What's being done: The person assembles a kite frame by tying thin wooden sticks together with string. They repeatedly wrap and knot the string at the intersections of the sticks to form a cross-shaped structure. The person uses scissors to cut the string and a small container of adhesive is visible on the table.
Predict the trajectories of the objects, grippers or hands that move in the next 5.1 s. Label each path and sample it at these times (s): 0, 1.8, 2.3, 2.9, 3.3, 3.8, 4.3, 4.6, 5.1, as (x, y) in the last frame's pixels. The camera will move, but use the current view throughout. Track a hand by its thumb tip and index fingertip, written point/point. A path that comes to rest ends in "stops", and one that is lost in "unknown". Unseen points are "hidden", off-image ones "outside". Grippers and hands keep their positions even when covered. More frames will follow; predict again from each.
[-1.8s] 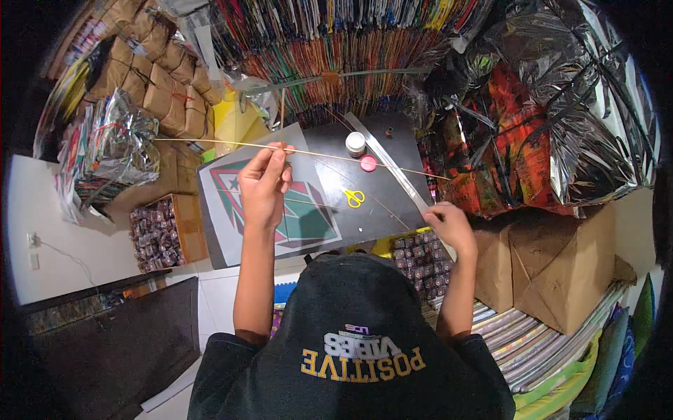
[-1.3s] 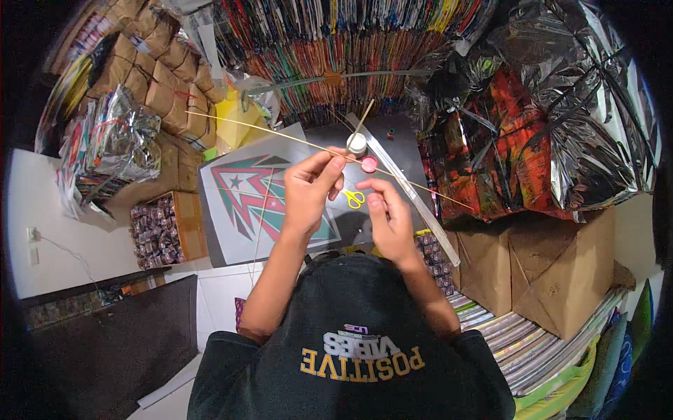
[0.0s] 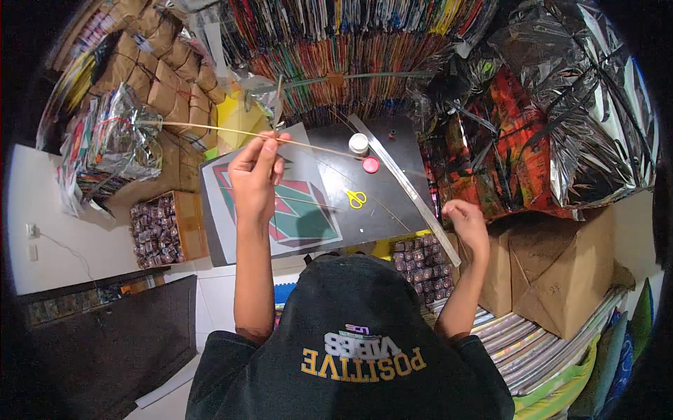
crossed wooden stick kite frame: (280, 140) (289, 151) (342, 155) (346, 163) (341, 184) (274, 142) (354, 157) (353, 157) (358, 176)
left hand: (272, 141)/(278, 134) (283, 154)/(290, 147) (334, 156)/(339, 149) (346, 167)/(350, 163) (334, 183)/(338, 185) (268, 146)/(274, 137) (349, 161)/(355, 154) (347, 160)/(353, 153) (356, 180)/(361, 179)
right hand: (447, 210)/(444, 207) (447, 185)/(441, 191) (375, 190)/(373, 162) (363, 197)/(350, 198) (440, 170)/(425, 167) (441, 208)/(438, 200) (378, 186)/(366, 176) (363, 197)/(353, 198) (388, 185)/(376, 189)

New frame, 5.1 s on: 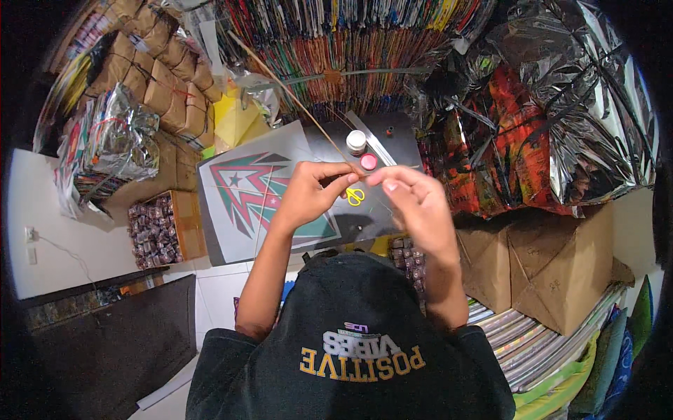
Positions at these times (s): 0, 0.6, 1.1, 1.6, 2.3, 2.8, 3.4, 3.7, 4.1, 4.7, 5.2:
crossed wooden stick kite frame: (356, 173) (293, 139) (270, 124) (343, 151) (360, 182) (351, 179) (341, 204) (334, 217) (343, 236) (344, 226) (343, 226)
left hand: (355, 177)/(360, 176) (288, 143)/(295, 136) (263, 131)/(267, 119) (338, 154)/(344, 146) (356, 191)/(360, 181) (341, 187)/(343, 184) (330, 208)/(329, 207) (325, 213)/(323, 213) (341, 233)/(339, 236) (348, 227)/(346, 231) (348, 226)/(345, 230)
right hand: (388, 183)/(375, 186) (433, 201)/(432, 199) (429, 200)/(430, 186) (358, 184)/(349, 175) (369, 179)/(355, 186) (381, 190)/(376, 191) (458, 143)/(456, 138) (472, 134)/(473, 130) (423, 136)/(426, 133) (402, 170)/(403, 168) (400, 173)/(401, 173)

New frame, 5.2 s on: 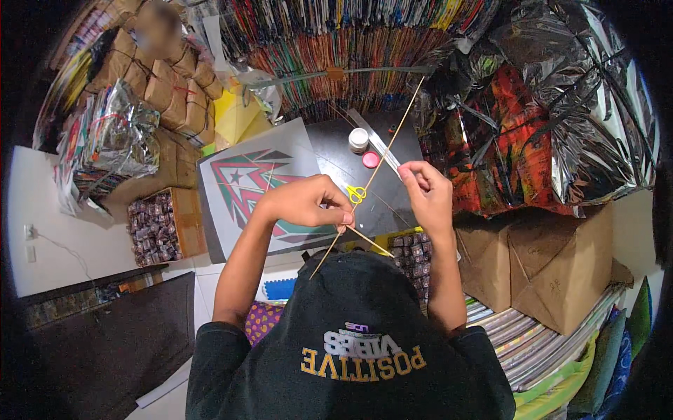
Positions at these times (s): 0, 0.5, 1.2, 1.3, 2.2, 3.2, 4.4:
crossed wooden stick kite frame: (346, 224) (348, 222) (350, 220) (350, 219) (343, 214) (331, 204) (329, 200)
left hand: (351, 223)/(347, 227) (352, 222)/(349, 225) (352, 219)/(351, 222) (352, 218)/(350, 222) (345, 213)/(342, 216) (335, 200)/(332, 205) (332, 196)/(332, 199)
right hand: (403, 171)/(404, 171) (382, 181)/(378, 182) (382, 179)/(372, 182) (378, 181)/(371, 181) (402, 170)/(398, 167) (450, 170)/(446, 176) (465, 179)/(452, 148)

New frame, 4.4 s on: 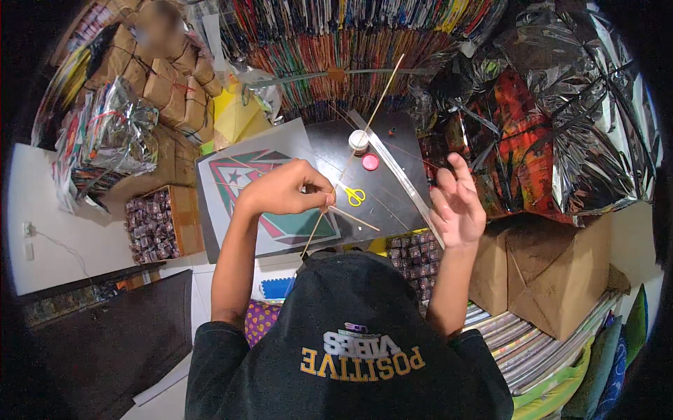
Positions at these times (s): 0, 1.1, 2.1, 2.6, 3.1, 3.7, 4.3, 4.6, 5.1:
crossed wooden stick kite frame: (328, 205) (334, 214) (345, 209) (340, 202) (339, 199) (340, 184) (325, 159) (317, 196) (326, 222)
left hand: (331, 201)/(331, 204) (339, 214)/(337, 214) (344, 208)/(343, 204) (339, 203)/(342, 198) (337, 206)/(343, 195) (334, 186)/(341, 180) (318, 163)/(324, 159) (303, 199)/(306, 197) (323, 220)/(331, 219)
right hand: (466, 187)/(454, 155) (394, 181)/(382, 171) (362, 214)/(361, 187) (358, 216)/(352, 211) (361, 212)/(352, 209) (348, 225)/(341, 228) (378, 215)/(370, 212) (458, 163)/(452, 159) (430, 187)/(426, 164)

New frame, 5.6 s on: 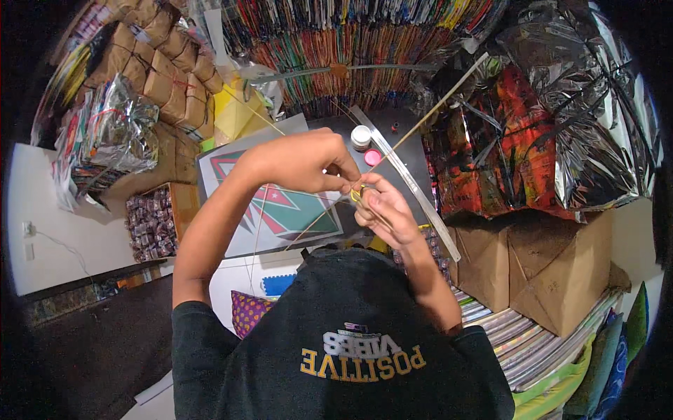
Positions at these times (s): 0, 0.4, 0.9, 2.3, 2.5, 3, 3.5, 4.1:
crossed wooden stick kite frame: (351, 189) (357, 176) (365, 174) (353, 185) (304, 182) (326, 184) (334, 157) (345, 187)
left hand: (347, 190)/(357, 186) (354, 178)/(370, 165) (357, 173)/(368, 152) (352, 190)/(353, 185) (304, 185)/(306, 182) (322, 190)/(324, 184) (331, 164)/(333, 157) (336, 191)/(337, 185)
right hand: (374, 195)/(358, 177) (365, 190)/(357, 176) (376, 182)/(364, 177) (370, 193)/(357, 194) (419, 198)/(411, 199) (431, 187)/(428, 174) (358, 201)/(345, 203) (364, 196)/(350, 198)

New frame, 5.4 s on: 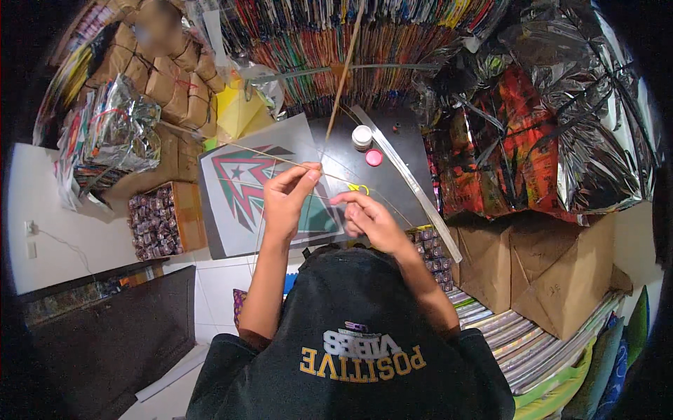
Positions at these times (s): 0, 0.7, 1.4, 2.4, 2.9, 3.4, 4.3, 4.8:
crossed wooden stick kite frame: (319, 168) (343, 196) (282, 192) (324, 178) (330, 189) (276, 192) (343, 187) (350, 201)
left hand: (314, 175)/(317, 170) (335, 201)/(336, 197) (282, 198)/(282, 197) (322, 183)/(324, 178) (324, 194)/(324, 188) (275, 200)/(277, 201) (339, 190)/(341, 187) (345, 207)/(343, 203)
right hand: (347, 215)/(334, 203) (370, 189)/(352, 187) (441, 211)/(439, 209) (348, 219)/(335, 222) (375, 197)/(362, 200) (456, 191)/(453, 188) (343, 223)/(333, 225) (373, 201)/(361, 204)

